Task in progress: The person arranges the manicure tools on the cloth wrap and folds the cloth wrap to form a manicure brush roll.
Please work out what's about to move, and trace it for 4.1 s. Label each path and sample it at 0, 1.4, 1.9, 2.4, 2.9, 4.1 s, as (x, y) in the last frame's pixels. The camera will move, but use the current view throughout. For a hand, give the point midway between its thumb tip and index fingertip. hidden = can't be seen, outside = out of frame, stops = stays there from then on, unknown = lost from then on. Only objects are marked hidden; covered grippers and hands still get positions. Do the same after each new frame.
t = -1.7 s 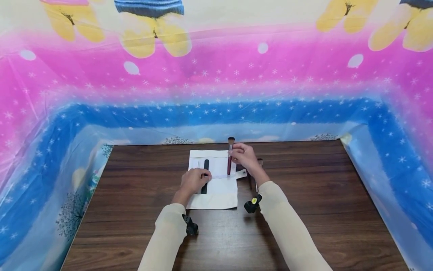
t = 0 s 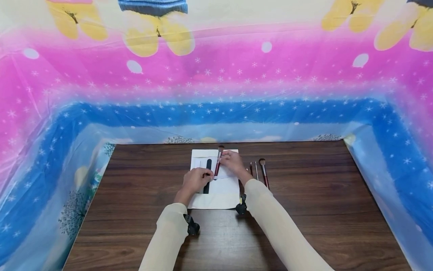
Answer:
red-handled makeup brush: (219, 163) (218, 167) (218, 171) (216, 179) stops
right hand: (215, 155) (215, 158) (215, 162) (216, 171) (223, 162) (260, 160)

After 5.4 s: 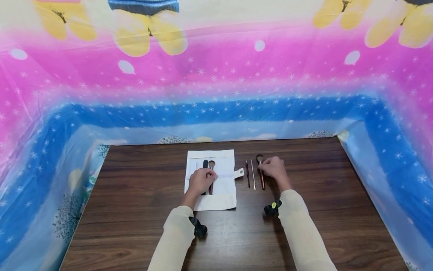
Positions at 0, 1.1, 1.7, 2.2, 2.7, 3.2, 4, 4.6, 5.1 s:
red-handled makeup brush: (261, 172) (246, 156) (226, 157) (219, 159) (222, 158) (220, 160) (218, 167) (219, 167) (219, 171)
right hand: (254, 166) (240, 150) (223, 150) (216, 153) (219, 152) (216, 155) (214, 160) (214, 158) (216, 163)

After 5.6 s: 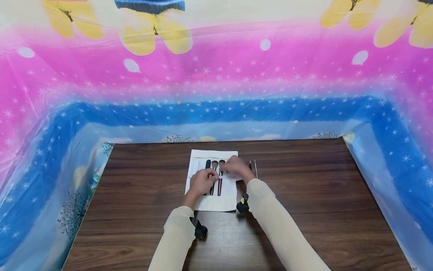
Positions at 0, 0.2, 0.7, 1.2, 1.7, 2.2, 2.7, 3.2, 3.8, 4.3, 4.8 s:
right hand: (221, 168) (221, 168) (221, 168) (221, 170) (222, 163) (231, 154) (250, 147) (254, 163) (253, 170) (252, 169) (253, 165)

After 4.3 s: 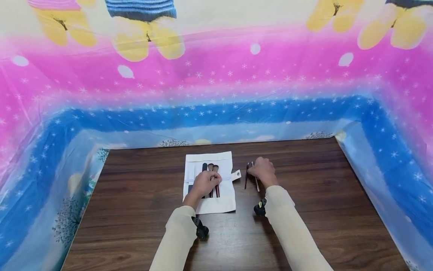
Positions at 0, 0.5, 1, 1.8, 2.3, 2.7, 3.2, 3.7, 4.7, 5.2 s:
silver cuticle pusher: (256, 176) (255, 171) (242, 154) (222, 160) (223, 164) (222, 168) (222, 173) (222, 180) stops
right hand: (248, 170) (249, 166) (237, 147) (218, 156) (219, 159) (217, 159) (218, 160) (219, 170) (242, 169) (243, 167)

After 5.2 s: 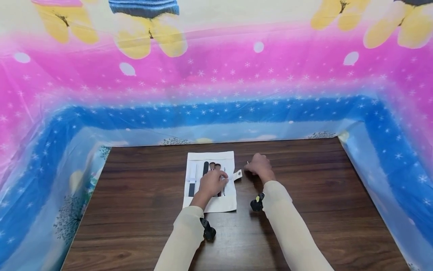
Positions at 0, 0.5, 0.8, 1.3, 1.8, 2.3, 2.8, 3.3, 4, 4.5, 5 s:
white cloth wrap: (210, 181) (210, 181) (210, 181) (210, 181) (210, 181) (210, 181) (210, 181) (211, 182) (218, 186) (230, 186) (236, 182)
thin red nail brush: (248, 167) (237, 152) (231, 164) (231, 165) (230, 172) (230, 178) (238, 164) stops
left hand: (223, 176) (223, 176) (223, 177) (224, 177) (223, 176) (223, 176) (220, 172) (186, 151) (188, 163) (194, 184) (204, 200)
right hand: (244, 166) (232, 145) (226, 156) (227, 157) (224, 161) (226, 166) (231, 166) (232, 194) (242, 197) (257, 172) (255, 157)

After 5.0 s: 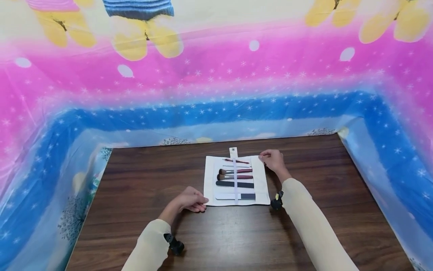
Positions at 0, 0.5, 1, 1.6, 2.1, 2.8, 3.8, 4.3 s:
left hand: (204, 199) (198, 189) (207, 190) (206, 186) (205, 183) (209, 183) (206, 178) (205, 172)
right hand: (254, 155) (259, 170) (257, 191) (256, 183) (258, 178) (254, 179) (255, 170) (256, 168)

